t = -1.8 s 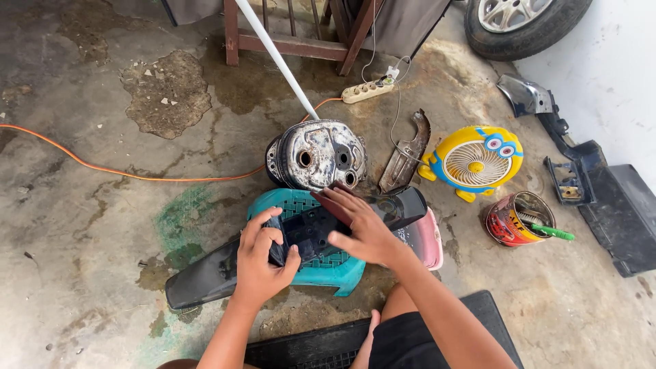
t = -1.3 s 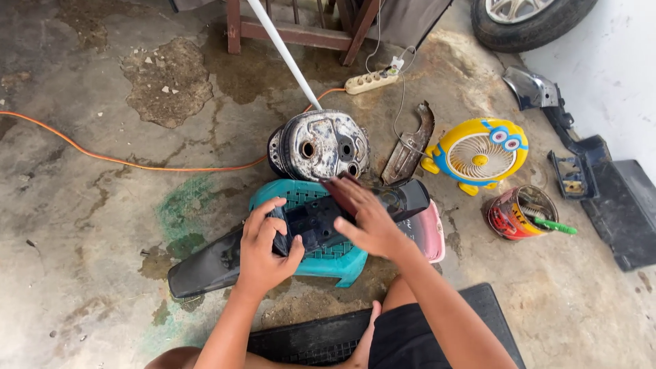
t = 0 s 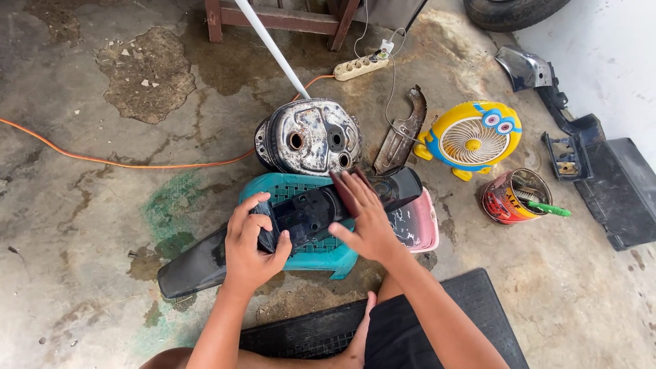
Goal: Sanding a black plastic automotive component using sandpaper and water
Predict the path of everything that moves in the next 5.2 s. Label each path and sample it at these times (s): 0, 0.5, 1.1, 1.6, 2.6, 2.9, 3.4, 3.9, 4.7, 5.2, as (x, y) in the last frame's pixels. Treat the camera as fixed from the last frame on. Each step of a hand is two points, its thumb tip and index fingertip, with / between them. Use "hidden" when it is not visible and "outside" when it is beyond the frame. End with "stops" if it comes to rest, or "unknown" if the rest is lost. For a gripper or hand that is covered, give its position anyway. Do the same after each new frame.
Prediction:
black plastic motorcycle fender: (296, 218) (295, 218) (295, 217) (295, 217) (321, 212) (337, 207) (316, 204) (319, 208) stops
dark red sandpaper: (347, 190) (348, 189) (356, 204) (352, 204) (388, 188) (394, 200) (399, 194) (374, 199) stops
left hand: (281, 230)/(267, 234) (281, 229)/(267, 233) (282, 229)/(266, 233) (281, 228)/(266, 233) (287, 225)/(271, 227) (296, 223)/(274, 226) (292, 164)/(284, 178) (300, 170)/(292, 191) (305, 174)/(293, 189) (309, 173)/(297, 188)
right hand: (325, 231)/(336, 179) (323, 230)/(339, 175) (312, 232)/(354, 187) (313, 234)/(353, 185) (374, 198)/(385, 174) (376, 231)/(393, 185) (382, 195)/(398, 182) (351, 227)/(369, 186) (351, 233)/(382, 187) (352, 230)/(375, 186)

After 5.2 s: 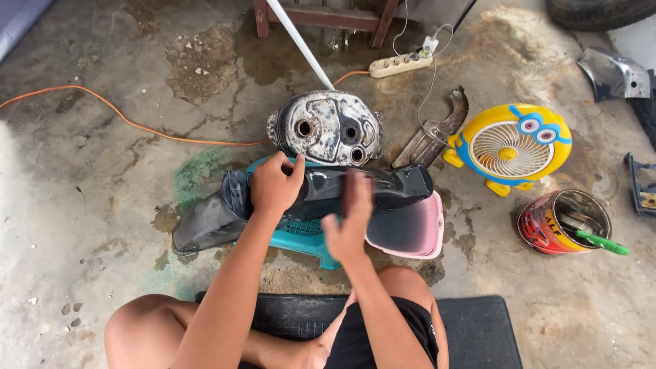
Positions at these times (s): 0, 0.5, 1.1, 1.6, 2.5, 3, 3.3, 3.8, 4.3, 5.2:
dark red sandpaper: (353, 193) (347, 193) (337, 192) (363, 186) (356, 190) (358, 189) (392, 181) (375, 181) (372, 182) (333, 191)
left hand: (301, 158)/(291, 171) (301, 158)/(290, 170) (298, 159)/(288, 171) (299, 160)/(289, 173) (299, 159)/(291, 171) (301, 160)/(291, 173) (300, 159)/(291, 172) (295, 157)/(290, 171) (284, 155)/(286, 176) (287, 156)/(288, 177)
right hand: (321, 214)/(357, 176) (314, 212)/(354, 175) (304, 220)/(334, 177) (330, 204)/(361, 173) (323, 200)/(360, 172) (330, 201)/(366, 174) (388, 181)/(393, 171) (366, 189)/(381, 168) (358, 190)/(376, 168) (299, 231)/(324, 182)

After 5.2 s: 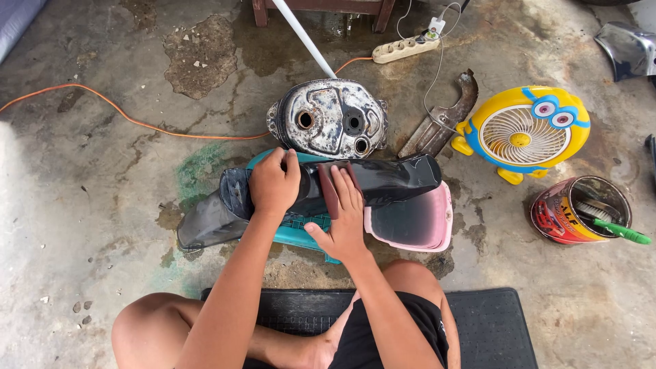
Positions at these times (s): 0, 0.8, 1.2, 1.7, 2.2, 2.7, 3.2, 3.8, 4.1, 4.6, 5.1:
dark red sandpaper: (334, 186) (392, 172) (399, 170) (402, 175) (402, 172) (394, 168) (393, 167) (372, 168) (377, 166) (357, 169) (346, 172)
left hand: (288, 150)/(289, 172) (294, 152)/(289, 172) (286, 148)/(286, 172) (284, 147)/(287, 170) (282, 148)/(290, 167) (282, 147)/(291, 166) (285, 149)/(288, 171) (291, 151)/(290, 169) (291, 150)/(289, 168) (287, 149)/(290, 169) (271, 148)/(268, 139)
right hand: (301, 228)/(325, 176) (373, 178)/(384, 159) (389, 173)/(397, 163) (390, 178)/(406, 167) (402, 176)/(405, 163) (389, 173)/(395, 161) (386, 166)/(392, 157) (358, 174)/(367, 153) (372, 167)/(372, 154) (347, 180)/(350, 154) (325, 180)/(339, 152)

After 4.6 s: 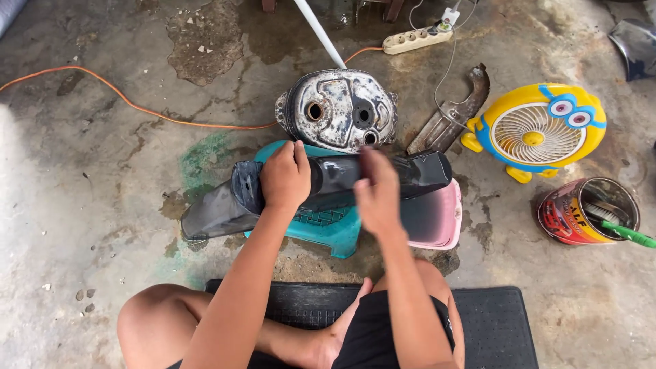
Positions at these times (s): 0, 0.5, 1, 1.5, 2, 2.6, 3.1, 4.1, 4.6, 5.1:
dark red sandpaper: (369, 166) (357, 169) (331, 173) (334, 171) (329, 173) (337, 172) (394, 165) (343, 171) (382, 168) (410, 167)
left hand: (295, 143)/(298, 163) (280, 141)/(276, 132) (282, 142)/(282, 130) (282, 142)/(283, 129) (283, 142)/(286, 132) (284, 142)/(287, 134) (284, 143)/(289, 137) stops
right hand: (359, 177)/(361, 150) (336, 176)/(350, 148) (312, 196)/(326, 153) (305, 193)/(326, 153) (296, 200)/(318, 158) (310, 194)/(331, 153) (376, 167)/(386, 151) (330, 184)/(335, 150) (391, 186)/(383, 157) (424, 166)/(414, 161)

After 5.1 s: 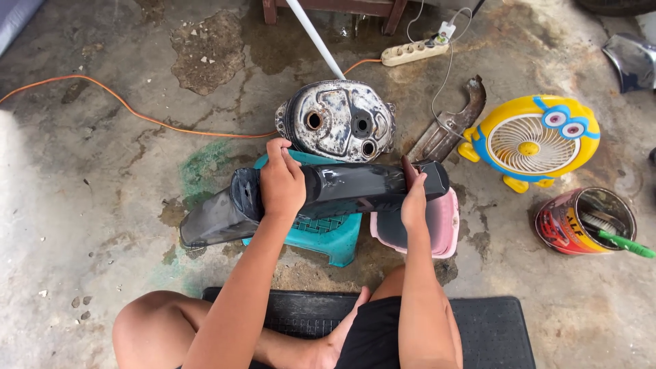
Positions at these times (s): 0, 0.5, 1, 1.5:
right hand: (423, 173)/(413, 167) (408, 183)/(409, 168) (398, 175)/(406, 163) (408, 174)/(408, 162)

